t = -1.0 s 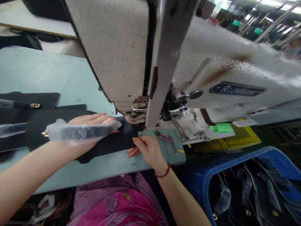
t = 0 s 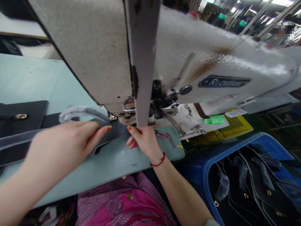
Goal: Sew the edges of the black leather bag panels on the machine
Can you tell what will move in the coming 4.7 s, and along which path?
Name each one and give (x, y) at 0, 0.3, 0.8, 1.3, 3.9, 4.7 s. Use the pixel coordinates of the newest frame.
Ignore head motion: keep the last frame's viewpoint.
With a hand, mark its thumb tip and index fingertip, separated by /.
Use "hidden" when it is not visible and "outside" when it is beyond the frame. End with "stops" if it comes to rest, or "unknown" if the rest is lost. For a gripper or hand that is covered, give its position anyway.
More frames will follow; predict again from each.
black leather bag panel with plastic-wrapped handle: (96, 133) (93, 136) (94, 136) (91, 139) (125, 162) (130, 171)
left hand: (110, 134)/(100, 141) (124, 136)/(123, 145) (127, 131)/(126, 139) (128, 129)/(124, 142) (130, 125)/(132, 118) unknown
right hand: (127, 125)/(129, 139) (128, 126)/(130, 140) (129, 129)/(131, 140) (137, 142)/(134, 149) (129, 131)/(138, 142) (134, 159)/(132, 155)

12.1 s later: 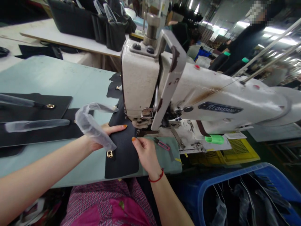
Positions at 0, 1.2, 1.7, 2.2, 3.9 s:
black leather bag panel with plastic-wrapped handle: (122, 137) (123, 131) (127, 137) (126, 138) (123, 127)
left hand: (129, 128)/(130, 125) (128, 125)/(129, 124) (129, 133)/(126, 129) (130, 135)/(129, 129) (126, 116)/(126, 114)
right hand: (133, 138)/(136, 151) (136, 136)/(133, 142) (144, 132)/(145, 138) (144, 132)/(148, 136) (136, 144)/(131, 142)

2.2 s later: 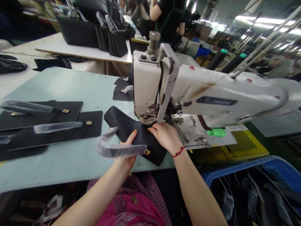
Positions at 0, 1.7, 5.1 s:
black leather bag panel with plastic-wrapped handle: (134, 135) (131, 125) hidden
left hand: (137, 132)/(136, 128) (133, 115)/(132, 114) unknown
right hand: (150, 129)/(153, 133) (143, 140)/(138, 138) (144, 133)/(140, 138)

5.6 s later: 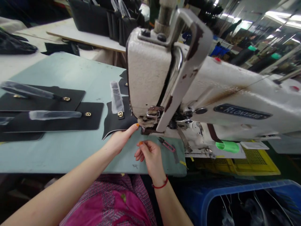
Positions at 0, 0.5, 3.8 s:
black leather bag panel with plastic-wrapped handle: (118, 118) (112, 124) (98, 128)
right hand: (140, 141)/(137, 146) (148, 138)/(144, 139) (141, 134)/(136, 146)

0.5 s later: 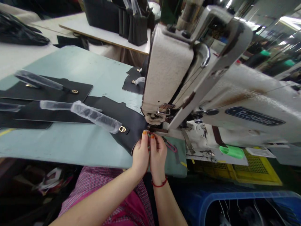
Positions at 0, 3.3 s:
black leather bag panel with plastic-wrapped handle: (118, 119) (105, 122)
right hand: (152, 137)/(148, 137) (146, 132)/(139, 143)

